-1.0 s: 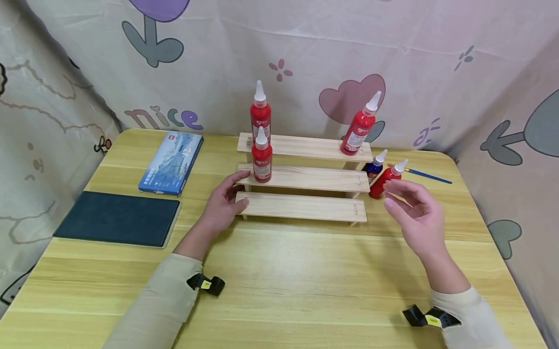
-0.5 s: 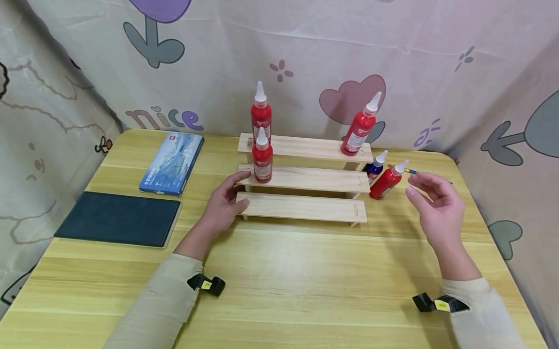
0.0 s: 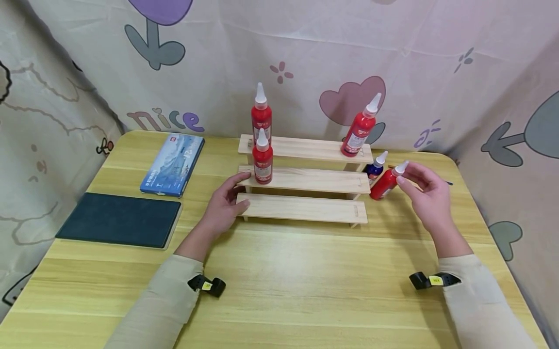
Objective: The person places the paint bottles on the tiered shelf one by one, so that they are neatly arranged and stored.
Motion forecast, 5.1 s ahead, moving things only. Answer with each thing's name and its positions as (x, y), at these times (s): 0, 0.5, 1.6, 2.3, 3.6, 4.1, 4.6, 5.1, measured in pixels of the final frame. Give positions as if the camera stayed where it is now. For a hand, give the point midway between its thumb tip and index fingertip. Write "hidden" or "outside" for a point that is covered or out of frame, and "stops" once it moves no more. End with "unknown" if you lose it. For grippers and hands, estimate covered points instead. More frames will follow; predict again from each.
red paint bottle: (387, 182) (387, 184) (389, 188) (399, 186) (369, 166) (360, 166) stops
right hand: (400, 171) (397, 173) (394, 179) (405, 175) (376, 152) (364, 151) (363, 151) (372, 149)

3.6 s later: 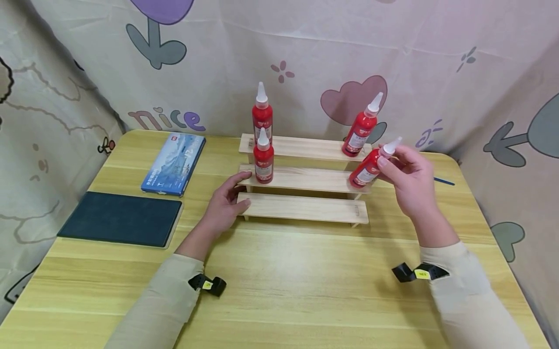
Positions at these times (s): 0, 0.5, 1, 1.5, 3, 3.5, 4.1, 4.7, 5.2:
dark blue paint bottle: hidden hidden hidden hidden (376, 171) (378, 172) (381, 180) (388, 189) (390, 196)
right hand: (377, 151) (365, 150) (364, 150) (373, 149) (378, 164) (376, 165) (381, 169) (392, 178) (398, 185)

